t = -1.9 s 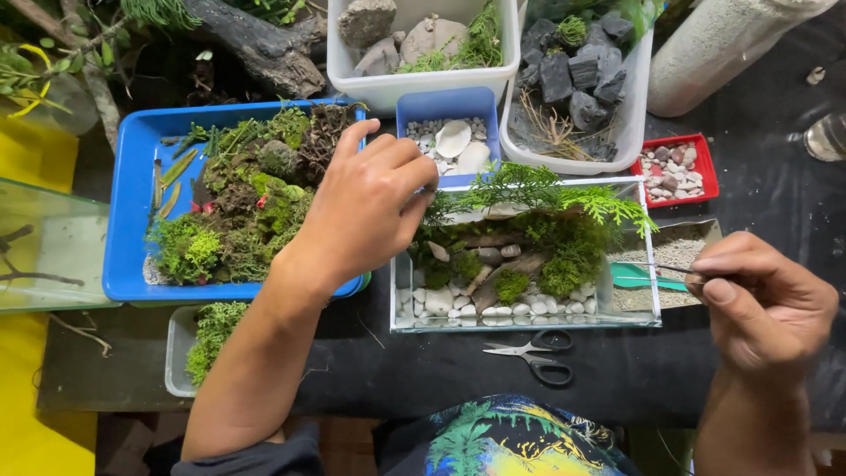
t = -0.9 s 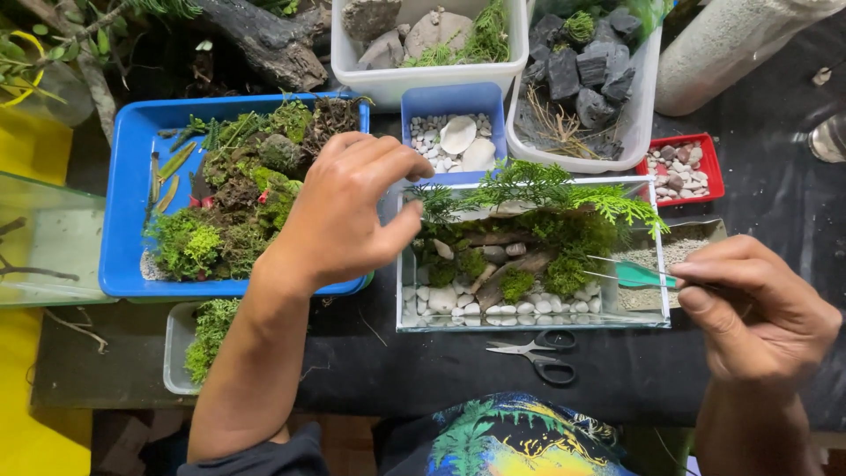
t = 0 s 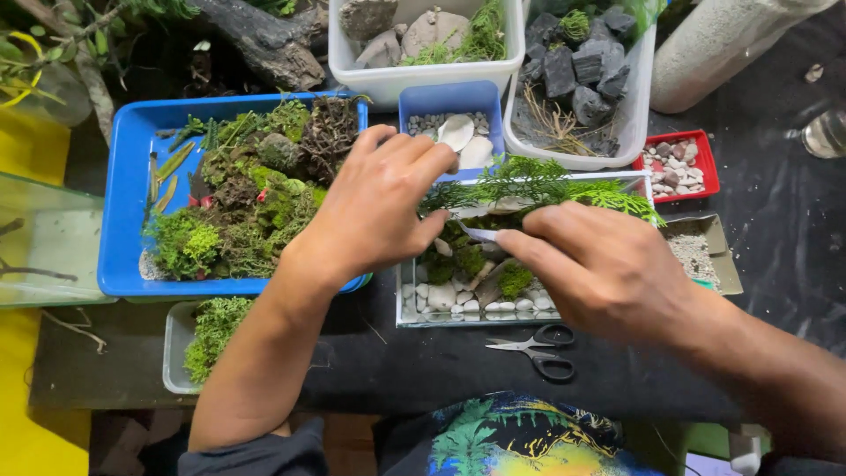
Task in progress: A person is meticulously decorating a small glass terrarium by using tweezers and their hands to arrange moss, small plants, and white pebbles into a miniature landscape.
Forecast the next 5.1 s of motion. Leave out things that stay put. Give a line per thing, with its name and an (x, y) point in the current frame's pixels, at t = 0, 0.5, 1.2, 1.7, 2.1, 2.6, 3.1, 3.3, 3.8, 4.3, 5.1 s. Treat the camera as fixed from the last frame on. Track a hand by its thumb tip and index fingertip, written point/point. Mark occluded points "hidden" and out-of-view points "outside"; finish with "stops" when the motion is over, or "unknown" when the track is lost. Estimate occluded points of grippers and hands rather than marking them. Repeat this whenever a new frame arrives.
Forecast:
metal tweezers: (486, 235) (484, 208) (473, 212) (482, 211) (708, 234) (760, 239) (722, 246) (728, 232) outside (790, 213) (792, 206)
left hand: (445, 214)/(446, 175) (420, 187)/(432, 177) (437, 176)/(433, 181) (430, 183)/(427, 182) (424, 188)/(433, 157) (433, 269)/(402, 184) (416, 311)/(414, 304) (432, 299)/(408, 325) (585, 311)/(596, 211) (700, 180)/(697, 175) (667, 194)/(681, 179)
right hand: (537, 246)/(502, 233) (528, 219)/(500, 210) (522, 225)/(487, 217) (522, 227)/(502, 213) (764, 244)/(763, 234) (753, 268)/(764, 225) (709, 271)/(711, 252) (715, 257)/(720, 242) (803, 175)/(745, 203) (751, 198)/(748, 184) (762, 199)/(756, 190)

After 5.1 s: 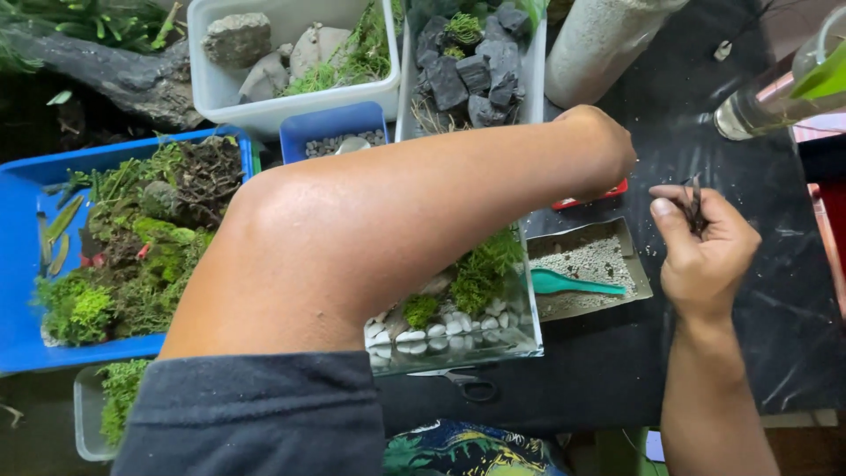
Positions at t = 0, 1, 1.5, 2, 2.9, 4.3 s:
metal tweezers: (693, 208) (705, 188) (667, 196) (482, 304) (449, 292) hidden
small gray-brown pebble: (702, 118) (702, 121) (464, 267) (418, 297) (421, 281) hidden
left hand: (578, 199)/(596, 179) (631, 157)/(644, 149) (441, 272)/(433, 282) (403, 311)/(403, 303) (385, 307)/(394, 286) (374, 313)/(391, 311)
right hand: (663, 202)/(658, 191) (707, 203)/(673, 185) (654, 212)/(659, 205) (507, 315)/(501, 292) (468, 299)/(468, 291) (488, 286)/(471, 276)

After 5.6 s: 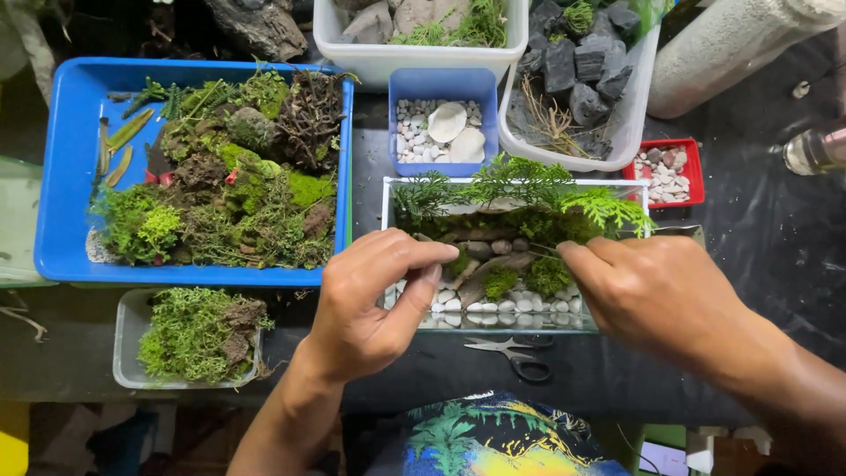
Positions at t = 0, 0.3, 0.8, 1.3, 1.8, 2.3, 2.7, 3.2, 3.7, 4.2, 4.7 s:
metal tweezers: (546, 250) (543, 248) hidden hidden hidden hidden (529, 251) (653, 283) (646, 285) (638, 276) (638, 273)
small gray-brown pebble: (521, 245) (520, 245) (498, 249) (497, 248) (496, 248) (496, 249) (504, 248) stops
left hand: (438, 267)/(452, 258) (427, 269)/(442, 257) (420, 268)/(440, 258) (421, 269)/(441, 262) (422, 271)/(445, 267) (423, 272)/(446, 266) (425, 277)/(440, 266) (388, 271)/(400, 259) (246, 229)/(264, 213) (245, 198)/(229, 167) (220, 189)/(213, 187)
right hand: (592, 263)/(595, 277) (594, 259)/(595, 273) (533, 250)/(515, 245) (528, 246)/(514, 244) (529, 242)/(515, 242) (529, 247)/(510, 241) (556, 276)/(552, 251) (669, 295)/(684, 274) (653, 293)/(663, 273) (645, 294)/(655, 270) (645, 287)/(656, 264)

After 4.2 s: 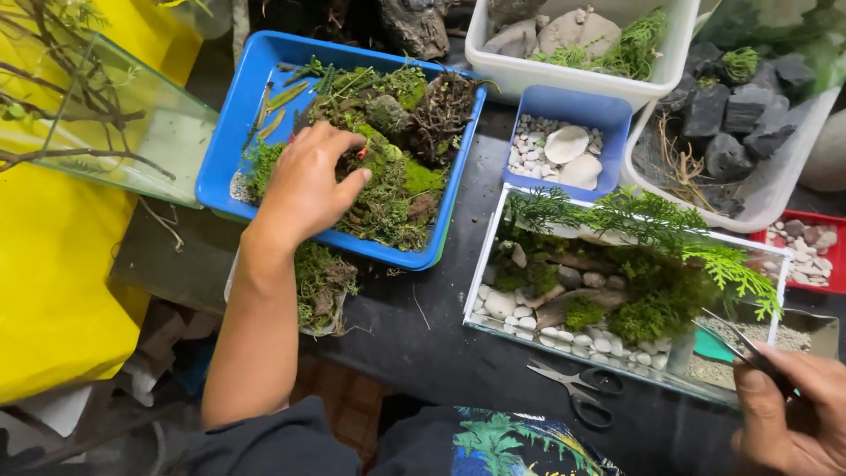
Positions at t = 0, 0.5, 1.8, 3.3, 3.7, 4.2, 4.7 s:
metal tweezers: (743, 348) (744, 344) (746, 339) (756, 344) (763, 340) (686, 312) (669, 304)
small green moss tuft: hidden hidden hidden (325, 196) (385, 181) (564, 249) (592, 256)
left hand: (367, 172)/(360, 142) (352, 159)/(347, 156) (340, 205)/(352, 200) (341, 197)/(344, 179) (382, 183)/(370, 151) (552, 247)/(563, 207) (580, 262)/(599, 219)
right hand: (746, 368)/(766, 347) (750, 361)/(769, 340) (750, 368)/(774, 337) (761, 353)/(781, 339) (764, 351)/(786, 333) (713, 323)/(719, 313) (690, 316)/(696, 306)

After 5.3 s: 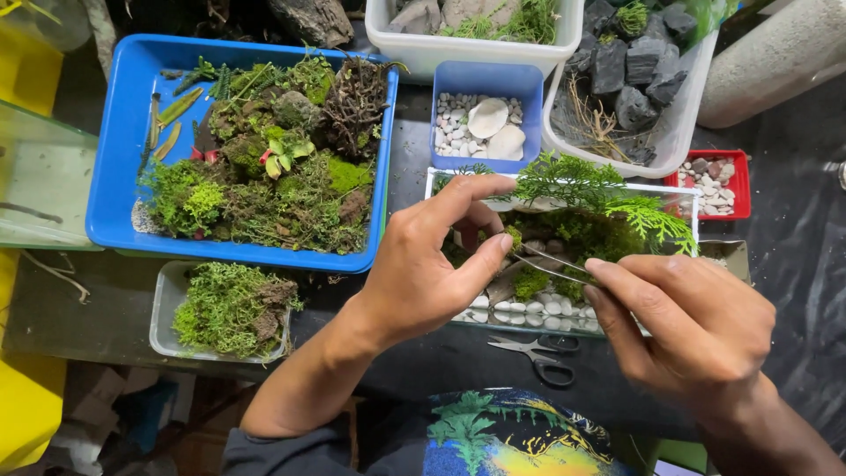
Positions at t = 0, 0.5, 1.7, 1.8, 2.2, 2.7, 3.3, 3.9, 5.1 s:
metal tweezers: (564, 267) (553, 260) hidden hidden hidden hidden (472, 254) (491, 248) hidden
left hand: (505, 239)/(513, 189) (508, 237)/(511, 187) (430, 222)/(436, 194) (430, 222)/(436, 194) (433, 223)/(438, 198) (433, 223)/(441, 199) (431, 224)/(438, 202) (438, 244)/(456, 224) (451, 244)/(465, 224)
right hand: (591, 275)/(593, 266) (583, 270)/(586, 265) (477, 260)/(486, 267) (477, 260)/(481, 262) (478, 259)/(485, 258) (478, 258)/(473, 253) (508, 264)/(512, 268) (527, 255)/(523, 252) (469, 256)/(486, 256)

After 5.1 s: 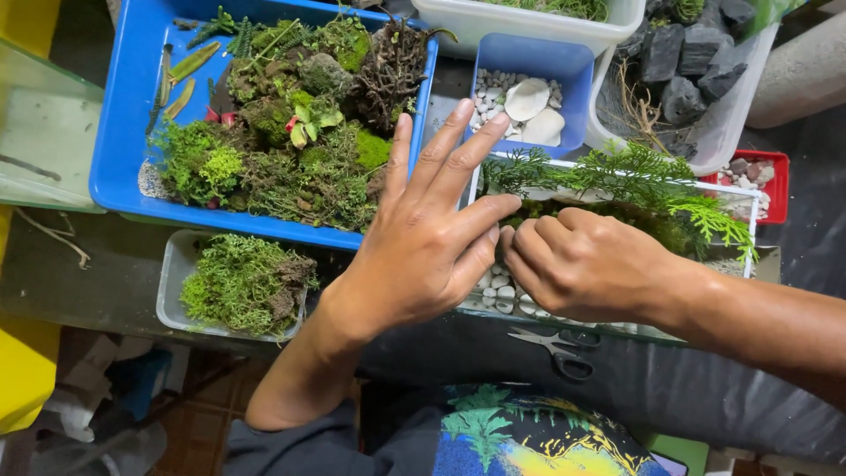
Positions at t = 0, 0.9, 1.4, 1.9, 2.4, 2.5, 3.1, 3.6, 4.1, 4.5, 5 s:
metal tweezers: hidden hidden (571, 275) (586, 248) (587, 243) (571, 238) (508, 233) (500, 236) (529, 251) (527, 251) (559, 252)
short green plant stem: hidden (496, 243) (534, 251) (532, 236) (528, 236) (509, 231) hidden hidden hidden hidden (506, 240)
left hand: (501, 229)/(516, 209) (484, 234)/(518, 215) (524, 253)/(556, 221) (520, 245)/(534, 204) (519, 248)/(531, 211) (515, 242)/(520, 206) (464, 228)/(471, 203) (471, 225)/(479, 204) (464, 227)/(472, 207) (473, 227)/(480, 209) (492, 235)/(502, 217)
right hand: (512, 244)/(529, 244) (550, 284)/(543, 259) (626, 353)/(609, 286) (628, 282)/(628, 258) (626, 272)/(624, 257) (610, 269)/(613, 250) (554, 250)/(561, 246) (567, 251)/(549, 246) (596, 256)/(594, 267) (584, 256)/(582, 265) (622, 263)/(613, 274)

